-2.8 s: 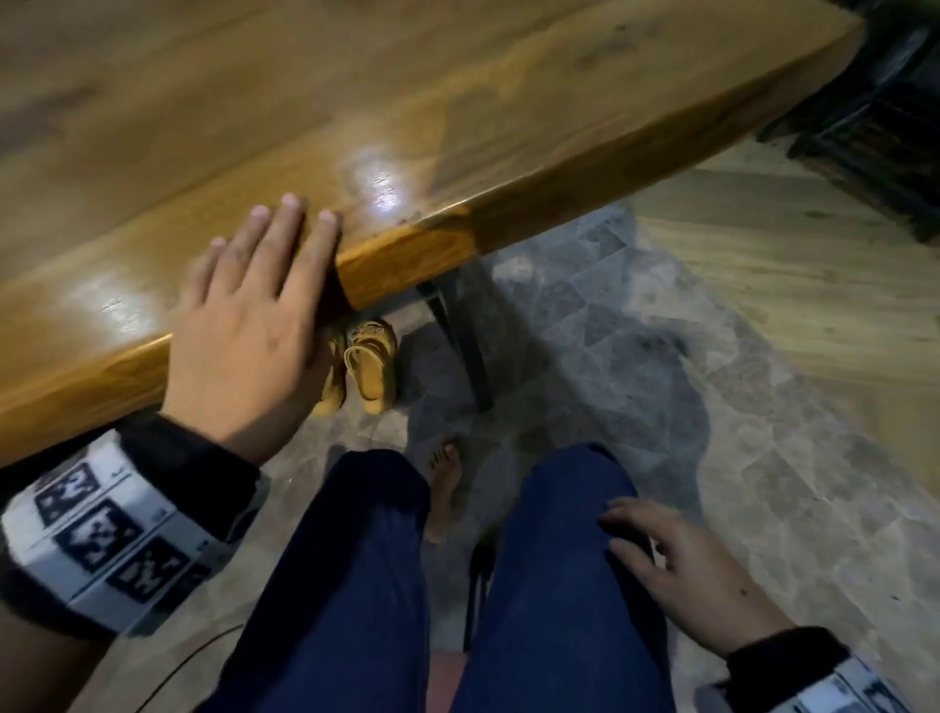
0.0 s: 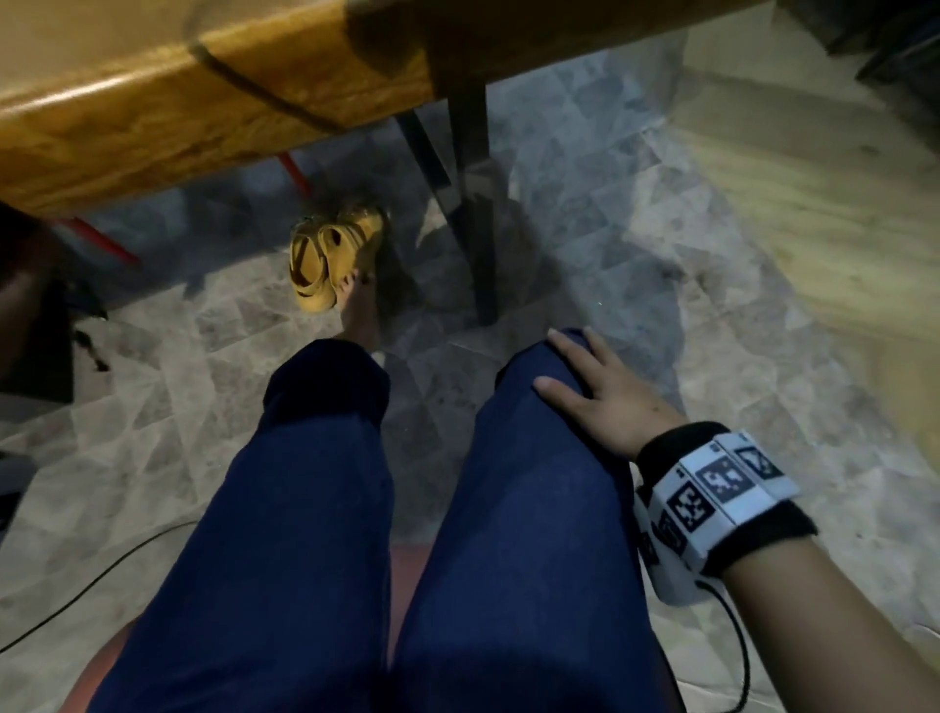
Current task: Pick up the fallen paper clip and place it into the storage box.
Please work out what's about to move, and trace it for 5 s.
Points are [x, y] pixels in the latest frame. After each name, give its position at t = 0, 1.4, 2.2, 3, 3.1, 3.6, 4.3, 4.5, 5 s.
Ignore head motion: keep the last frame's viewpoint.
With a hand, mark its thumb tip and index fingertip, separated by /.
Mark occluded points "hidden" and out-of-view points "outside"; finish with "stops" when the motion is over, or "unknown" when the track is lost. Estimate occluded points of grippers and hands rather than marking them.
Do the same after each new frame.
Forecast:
small paper clip: hidden hidden hidden hidden hidden hidden [580, 332] [580, 332] [618, 324]

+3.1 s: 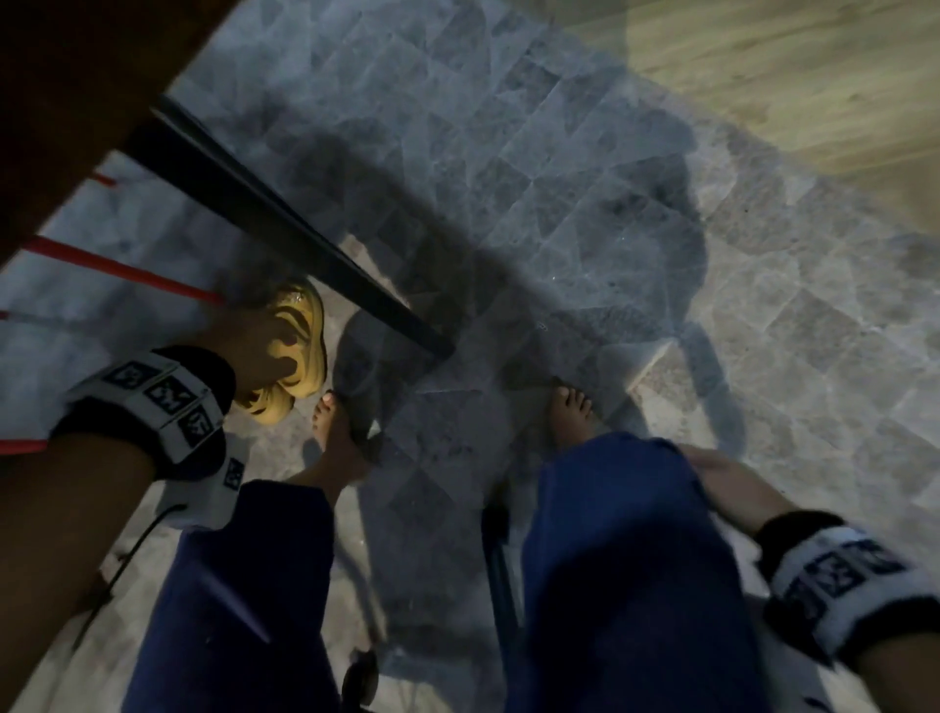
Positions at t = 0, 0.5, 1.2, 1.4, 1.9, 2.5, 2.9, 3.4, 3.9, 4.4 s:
small paper clip: hidden hidden [545, 324] [545, 324] [573, 312] [630, 288] [698, 259] hidden hidden hidden
left hand: [291, 362]/[290, 339] [356, 389]/[362, 371] [536, 316]/[534, 312] [546, 323]/[547, 312] [540, 329]/[541, 317] [561, 336]/[563, 334] [715, 264]/[712, 249] unknown
right hand: [633, 463]/[624, 467] [659, 405]/[649, 395] [620, 346]/[611, 347] [606, 355]/[595, 355] [572, 364]/[569, 372] [595, 356]/[590, 344] [698, 266]/[704, 246] unknown

